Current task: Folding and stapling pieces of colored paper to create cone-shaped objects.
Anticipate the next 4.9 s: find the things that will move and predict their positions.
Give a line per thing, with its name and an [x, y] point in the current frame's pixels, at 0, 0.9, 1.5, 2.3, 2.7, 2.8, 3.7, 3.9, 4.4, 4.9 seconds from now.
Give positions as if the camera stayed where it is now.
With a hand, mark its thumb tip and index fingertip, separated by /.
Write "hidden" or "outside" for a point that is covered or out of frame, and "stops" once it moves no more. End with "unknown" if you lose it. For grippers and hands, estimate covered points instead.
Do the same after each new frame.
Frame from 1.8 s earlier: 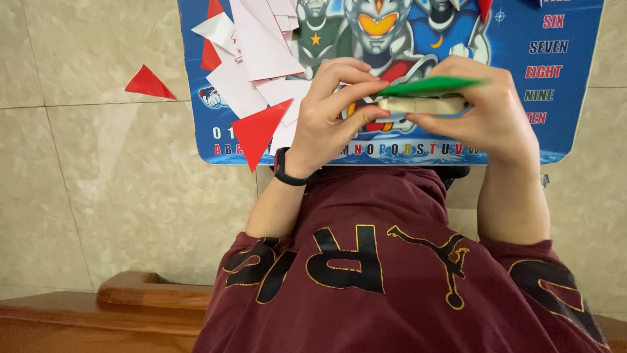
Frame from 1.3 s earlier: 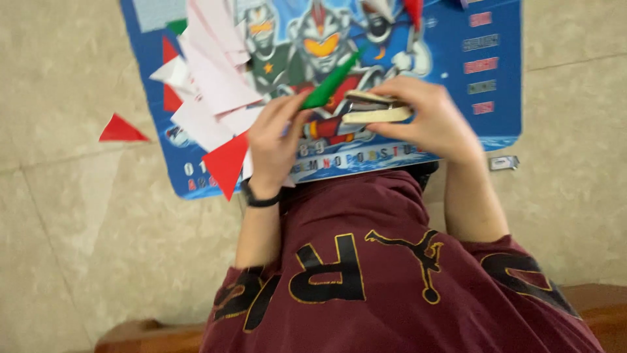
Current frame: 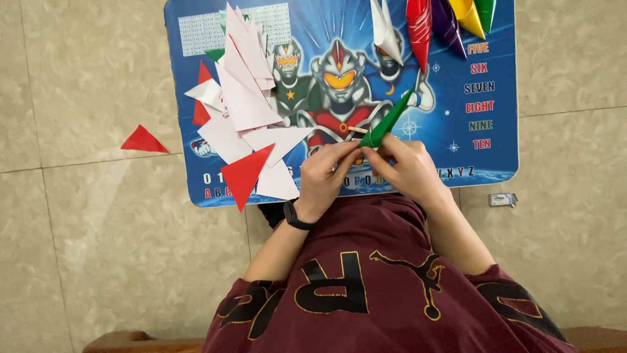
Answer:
green paper cone: [386, 123] [375, 114] [334, 133] [326, 136] [324, 132] [321, 128] [341, 125] stops
second green paper cone: [485, 14] [485, 14] [485, 14] [485, 14] [441, 47] [431, 55] [345, 121] [348, 120] [358, 114] [350, 118]
left hand: [357, 154]/[356, 141] [344, 151]/[353, 147] [351, 154]/[349, 138] [343, 151]/[343, 156] [340, 146]/[341, 151] [337, 143]/[338, 148] [362, 143]/[367, 139] [371, 151]/[369, 140] [368, 141]/[365, 145] [364, 145]/[360, 145]
right hand: [365, 151]/[371, 148] [358, 153]/[372, 148] [356, 158]/[357, 145] [488, 50]/[500, 29] unknown

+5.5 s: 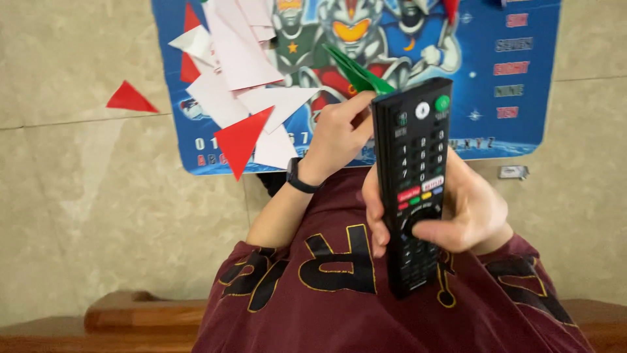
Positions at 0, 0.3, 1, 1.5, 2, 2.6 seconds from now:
green paper cone: [357, 76] [356, 74] [356, 59] [371, 61] [380, 67] [402, 88]
second green paper cone: [362, 72] [361, 70] [368, 57] [378, 57] [391, 63] [415, 85]
black remote control: [413, 186] [408, 191] [570, 158] hidden hidden hidden
left hand: [380, 114]/[381, 98] [378, 116]/[379, 99] [375, 103]/[362, 93] [386, 108]/[371, 105] [390, 112]/[376, 108] [411, 127]/[402, 117]
right hand: [410, 235]/[385, 142] [416, 234]/[381, 138] [613, 125]/[597, 130] [449, 148]/[452, 134] [436, 164]/[434, 148] [418, 148]/[423, 118]

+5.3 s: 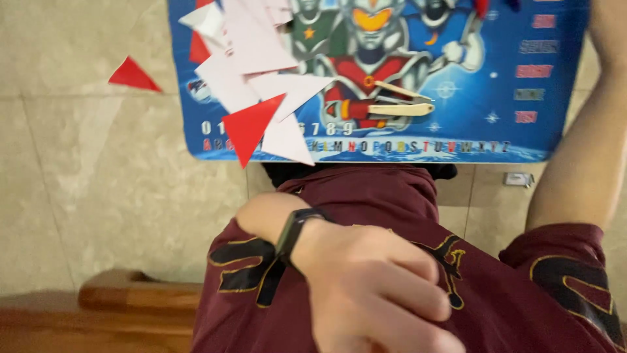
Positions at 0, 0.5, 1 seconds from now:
left hand: [411, 343]/[407, 341] [373, 180]/[377, 165] [261, 102]/[251, 75]

